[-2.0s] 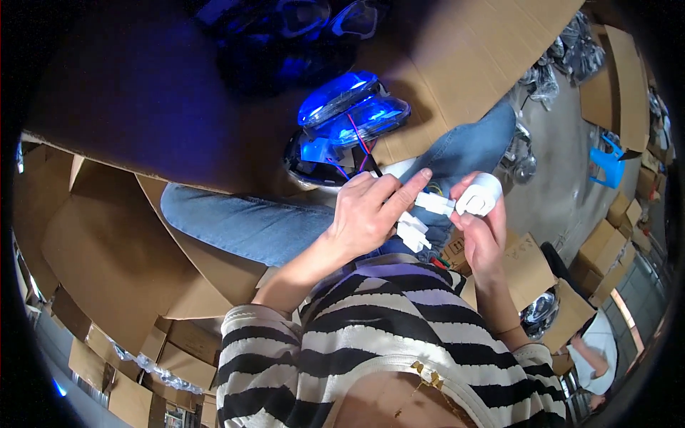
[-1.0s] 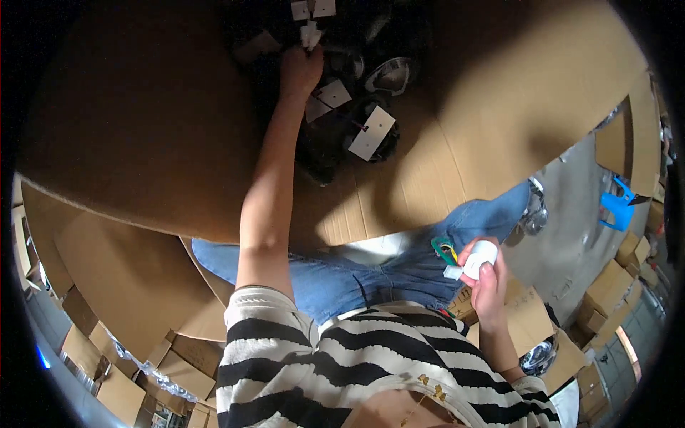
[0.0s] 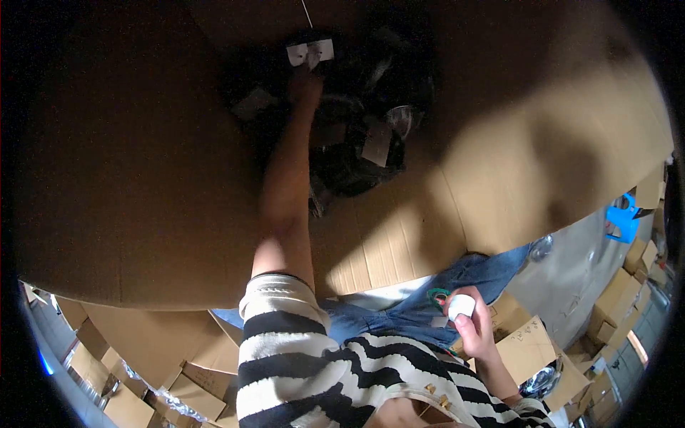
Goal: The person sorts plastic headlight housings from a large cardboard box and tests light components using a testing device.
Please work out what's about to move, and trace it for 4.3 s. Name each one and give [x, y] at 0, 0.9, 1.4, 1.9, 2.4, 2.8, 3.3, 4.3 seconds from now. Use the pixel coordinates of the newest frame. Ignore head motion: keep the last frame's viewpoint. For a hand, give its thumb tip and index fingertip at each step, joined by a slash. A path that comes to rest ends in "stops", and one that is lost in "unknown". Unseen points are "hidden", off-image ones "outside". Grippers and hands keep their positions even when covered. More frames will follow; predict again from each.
white handheld tester with coloured wires: [460, 307] [469, 341] [523, 369] [504, 380] [527, 368] [525, 370] [490, 372] [471, 345]
bunch of black wired headlights: [353, 155] [369, 277] [434, 318] [436, 327] [407, 310] [407, 340] hidden hidden
left hand: [320, 73]/[311, 71] [373, 296]/[390, 286] [454, 374]/[454, 374] [458, 381]/[455, 381] [473, 375]/[480, 373] [451, 388]/[462, 381] unknown
right hand: [455, 316]/[452, 299] [450, 351]/[460, 331] [499, 383]/[510, 363] [493, 391]/[501, 371] [519, 380]/[527, 354] [531, 384]/[528, 351] [486, 378]/[486, 362] [465, 356]/[466, 334]

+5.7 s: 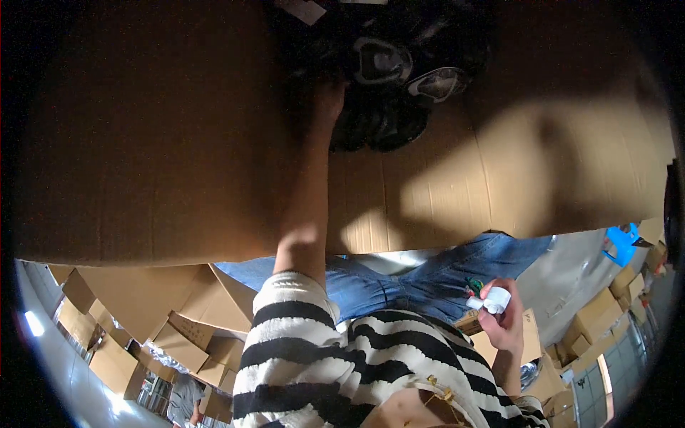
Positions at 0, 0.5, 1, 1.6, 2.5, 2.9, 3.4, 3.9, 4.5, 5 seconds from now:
white handheld tester with coloured wires: [496, 301] [502, 310] [512, 336] [511, 326] [497, 305] [496, 290] [490, 288] [485, 310] [496, 331] [473, 342]
bunch of black wired headlights: hidden [376, 179] [455, 255] [449, 255] [397, 176] [385, 180] [386, 176] [390, 189] [442, 263] [428, 267]
left hand: [347, 82]/[339, 90] [396, 215]/[407, 204] [457, 311]/[477, 300] [464, 310]/[493, 300] [331, 109]/[336, 104] [325, 90]/[328, 93] [340, 125]/[336, 114] [409, 249]/[424, 232] [425, 342]/[426, 342] [426, 349]/[407, 341]
right hand: [481, 316]/[486, 293] [486, 316]/[500, 297] [488, 346]/[506, 323] [488, 335]/[505, 313] [493, 309]/[495, 290] [479, 303]/[490, 279] [473, 295]/[486, 275] [464, 316]/[480, 294] [475, 348]/[482, 320] [457, 358]/[462, 334]

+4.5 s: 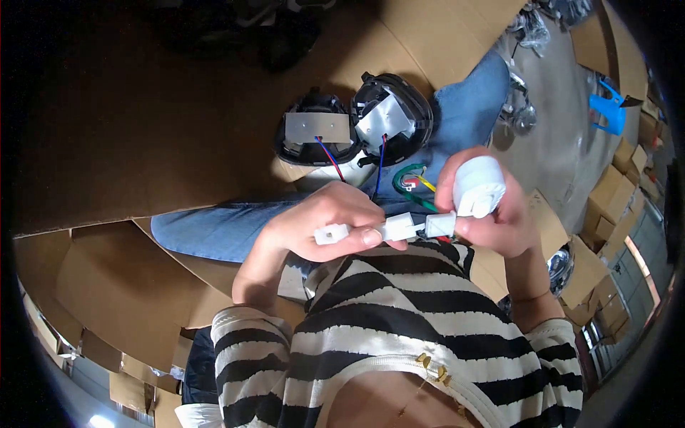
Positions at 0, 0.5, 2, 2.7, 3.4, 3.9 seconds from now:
white handheld tester with coloured wires: [478, 186] [457, 221] [440, 115] [432, 150] [478, 182] [494, 202]
bunch of black wired headlights: [355, 124] [341, 137] [316, 73] [297, 101] [316, 114] [348, 143]
left hand: [380, 238]/[393, 242] [390, 249]/[366, 248] [245, 56]/[249, 53] [283, 67]/[276, 58] [377, 171]/[384, 135] [398, 212]/[427, 183]
right hand: [460, 225]/[447, 175] [446, 253]/[433, 211] [451, 108]/[428, 108] [426, 168]/[426, 141] [455, 208]/[454, 166] [470, 235]/[470, 191]

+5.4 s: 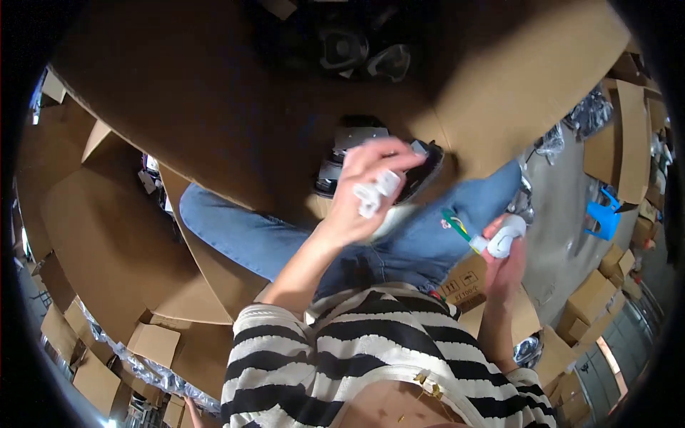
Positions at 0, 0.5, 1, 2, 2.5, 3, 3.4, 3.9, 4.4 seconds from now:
white handheld tester with coloured wires: [506, 235] [478, 210] [484, 193] [498, 234] [550, 270] [558, 280] [535, 292] [531, 290] [535, 281]
bunch of black wired headlights: [369, 155] [327, 64] [344, 66] [368, 154] [456, 195] [462, 204] [449, 209] [435, 210] [445, 254]
left hand: [405, 189]/[418, 166] [319, 7]/[316, 3] [330, 9]/[325, 7] [444, 188]/[457, 158] [465, 259]/[496, 238] [455, 272]/[485, 253] [447, 296]/[474, 280] [446, 306]/[469, 285] [451, 293]/[486, 271]
right hand: [508, 240]/[495, 225] [487, 205]/[470, 201] [498, 185]/[481, 182] [488, 248]/[492, 225] [525, 287]/[540, 255] [538, 301]/[550, 267] [520, 312]/[527, 279] [530, 298]/[527, 271] [536, 290]/[536, 265]

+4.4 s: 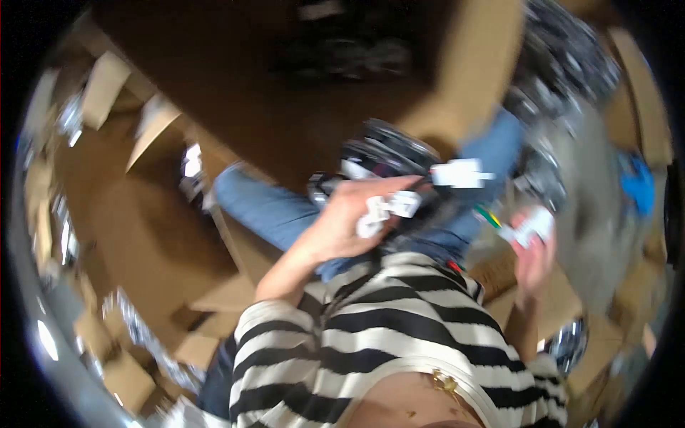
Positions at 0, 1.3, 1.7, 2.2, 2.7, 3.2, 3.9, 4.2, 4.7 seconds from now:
white handheld tester with coloured wires: [533, 226] [479, 203] [479, 189] [457, 168] [523, 141] [498, 173] [479, 150] [529, 110] [532, 99]
left hand: [403, 216]/[422, 182] [189, 193]/[181, 187] [351, 95]/[346, 89] [371, 123]/[368, 123] [426, 93]/[434, 76] unknown
right hand: [535, 235]/[532, 208] [471, 213]/[473, 190] [470, 199]/[474, 178] [454, 181]/[460, 160] [510, 161]/[524, 122] [488, 189]/[493, 163] [471, 166]/[477, 133] [517, 119]/[522, 100] [518, 105]/[525, 95]

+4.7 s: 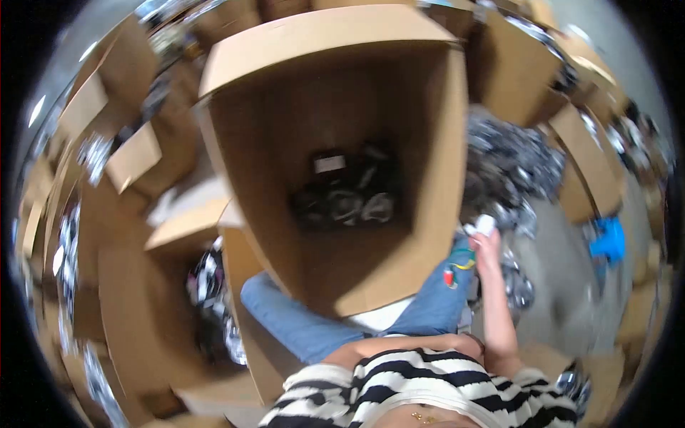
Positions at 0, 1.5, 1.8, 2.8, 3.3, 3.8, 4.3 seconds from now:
white handheld tester with coloured wires: [484, 226] [470, 225] [468, 224] [495, 238] [471, 261] [477, 264] [470, 262]
left hand: [477, 371]/[474, 357] [478, 366]/[478, 351] [475, 363]/[476, 350] [494, 234]/[504, 229] [525, 220]/[526, 212] [457, 269]/[460, 268] [455, 299]/[454, 287]
right hand: [475, 233]/[479, 225] [461, 233]/[464, 225] [459, 233]/[462, 225] [484, 246]/[492, 234] [464, 270]/[474, 257] [468, 272]/[477, 260] [465, 265]/[468, 259]

